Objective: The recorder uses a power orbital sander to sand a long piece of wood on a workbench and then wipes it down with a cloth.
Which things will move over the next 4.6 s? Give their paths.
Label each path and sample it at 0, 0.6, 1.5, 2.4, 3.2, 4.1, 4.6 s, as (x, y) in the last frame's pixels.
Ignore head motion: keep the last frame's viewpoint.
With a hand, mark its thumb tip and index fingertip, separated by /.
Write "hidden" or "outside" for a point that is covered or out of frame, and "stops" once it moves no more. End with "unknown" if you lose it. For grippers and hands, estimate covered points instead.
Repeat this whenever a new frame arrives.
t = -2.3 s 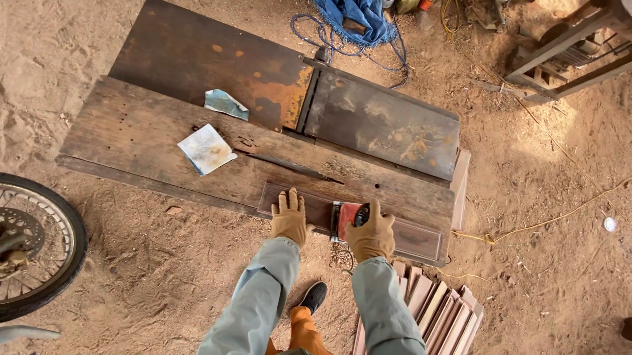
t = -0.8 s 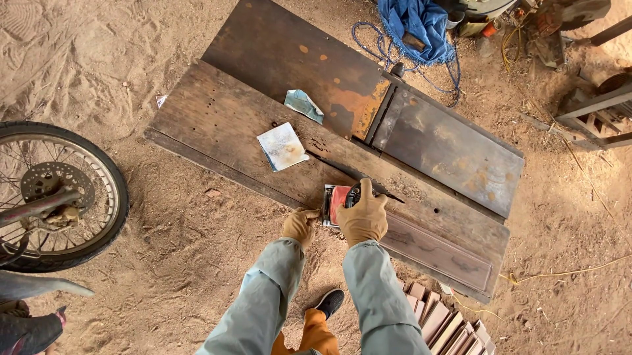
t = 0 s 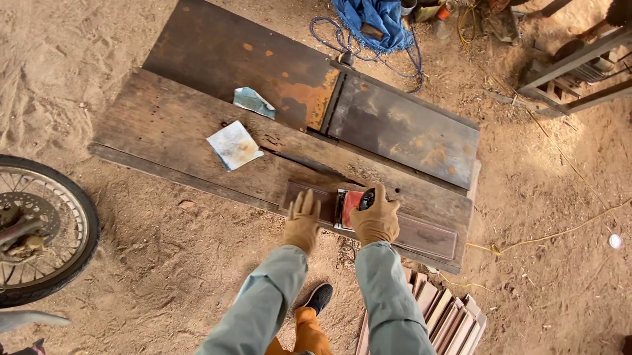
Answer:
red and black power sander: (354, 208) (417, 228) (466, 245) (387, 220) (443, 247) (413, 235) (364, 216)
left hand: (319, 224)/(315, 197) (340, 228)/(328, 198) (344, 230)/(331, 200) (337, 227)/(325, 198) (337, 231)/(325, 203) (336, 228)/(322, 198) (330, 225)/(321, 195)
right hand: (357, 208)/(374, 186) (420, 229)/(441, 213) (471, 245)/(490, 234) (389, 209)/(406, 199) (445, 244)/(460, 233) (415, 239)/(434, 219) (364, 219)/(383, 198)

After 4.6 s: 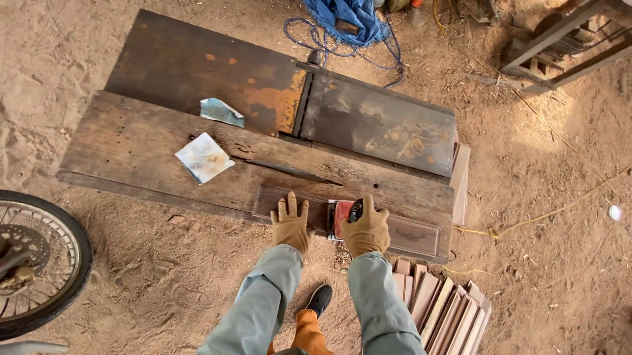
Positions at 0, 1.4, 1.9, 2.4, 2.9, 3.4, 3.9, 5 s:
red and black power sander: (346, 218) (277, 199) (288, 204) (363, 221) (442, 237) (475, 219) (459, 204) (428, 193)
long dark wooden plank: (346, 221) (346, 221) (346, 221) (346, 221) (357, 230) (396, 212) (389, 214) (382, 204)
left hand: (315, 229)/(303, 199) (266, 218)/(270, 219) (264, 225)/(261, 216) (330, 244)/(324, 202) (347, 245)/(340, 208) (393, 228)/(378, 197) (371, 238)/(369, 204) (352, 228)/(361, 201)
right hand: (346, 221)/(363, 197) (275, 197)/(291, 174) (284, 191)/(301, 183) (359, 214)/(378, 202) (445, 242)/(460, 219) (477, 223)/(496, 205) (460, 209)/(471, 187) (427, 192)/(441, 182)

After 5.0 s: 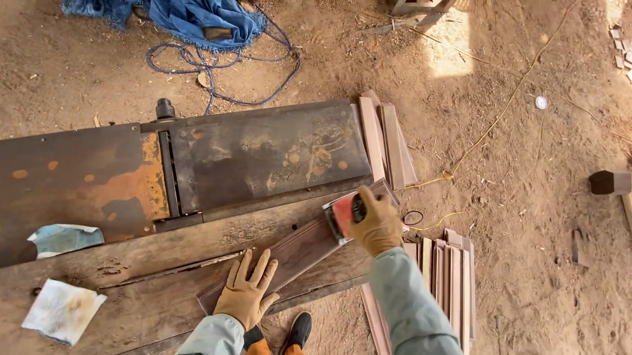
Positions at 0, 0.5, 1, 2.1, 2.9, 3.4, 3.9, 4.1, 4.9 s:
red and black power sander: (347, 214) (395, 199) (362, 220) (387, 215) (392, 212) (346, 244) (300, 269) (279, 281) (215, 323)
long dark wooden plank: (300, 249) (314, 250) (307, 264) (314, 273) (315, 272) (307, 279) (292, 293) (290, 294) (282, 298)
left hand: (278, 295)/(276, 256) (284, 296)/(281, 261) (283, 301)/(275, 262) (288, 300)/(271, 262) (289, 302)/(273, 264) (285, 304)/(267, 268) (248, 324)/(202, 287) (240, 332)/(202, 283) (232, 340)/(193, 289)
right hand: (345, 212)/(356, 194) (400, 200)/(410, 176) (368, 222)/(373, 198) (392, 212)/(399, 192) (396, 211)/(403, 189) (351, 245)/(354, 215) (304, 269)/(307, 235) (284, 282)/(286, 244) (213, 325)/(218, 286)

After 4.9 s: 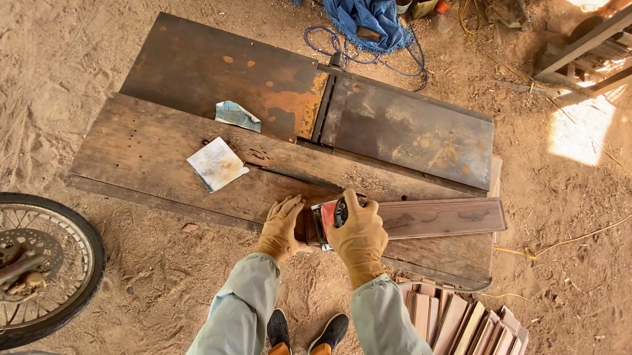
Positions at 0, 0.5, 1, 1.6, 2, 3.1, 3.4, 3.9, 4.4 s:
red and black power sander: (332, 219) (331, 219) (388, 213) (457, 213) (490, 212) (406, 214) (438, 215) (488, 215) (475, 212)
left hand: (312, 253)/(302, 199) (309, 249)/(293, 199) (353, 255)/(338, 206) (362, 244)/(352, 206) (366, 245)/(354, 211) (361, 243)/(351, 208) stops
right hand: (330, 219)/(345, 193) (326, 216)/(343, 195) (392, 215)/(406, 185) (461, 214)/(477, 194) (494, 211)/(509, 197) (402, 205)/(415, 193) (438, 208)/(452, 198) (494, 214)/(507, 200) (479, 213)/(496, 194)

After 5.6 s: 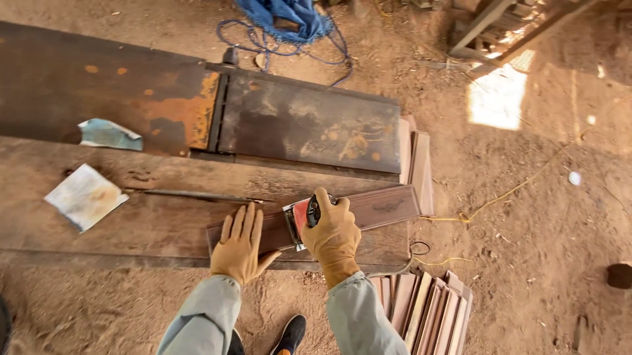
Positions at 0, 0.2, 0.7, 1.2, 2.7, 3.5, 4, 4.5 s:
red and black power sander: (304, 220) (342, 211) (412, 206) (403, 208) (217, 241) (231, 242) (334, 211) (397, 192)
left hand: (279, 254)/(259, 209) (280, 253)/(262, 211) (282, 252)/(263, 210) (281, 252)/(261, 211) (218, 251)/(216, 253) (218, 256)/(216, 253) (285, 259)/(261, 209) (291, 251)/(268, 209)
right hand: (304, 217)/(316, 193) (345, 207)/(359, 188) (420, 202)/(431, 187) (408, 209)/(423, 187) (220, 239)/(233, 207) (229, 240)/(244, 207) (334, 212)/(350, 181) (401, 190)/(415, 168)

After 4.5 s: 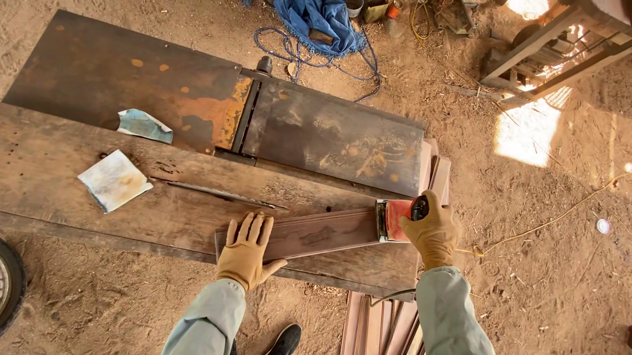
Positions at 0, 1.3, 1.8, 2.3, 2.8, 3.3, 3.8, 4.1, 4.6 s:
red and black power sander: (400, 218) (421, 235) (595, 118) (386, 95) (329, 130) (328, 137) (319, 143) (315, 138) (309, 136)
long dark wooden plank: (321, 233) (337, 239) (349, 242) (345, 241) (339, 239) (345, 240) (334, 227) stops
stained white square cloth: (115, 180) (115, 180) (115, 180) (115, 180) (115, 180) (115, 180) (115, 180) (115, 180) (148, 193)
left hand: (286, 262)/(269, 217) (293, 271)/(277, 226) (293, 258)/(291, 230) (304, 262)/(303, 234) (326, 272)/(308, 229) (334, 270)/(314, 226) (205, 223)/(201, 200) (165, 187)/(140, 155) (154, 210)/(152, 204)
right hand: (404, 216)/(421, 196) (426, 237)/(448, 214) (548, 138)/(539, 119) (394, 102)/(391, 71) (338, 134)/(323, 108) (338, 142)/(321, 115) (328, 149)/(311, 122) (323, 142)/(308, 115) (325, 143)/(305, 110)

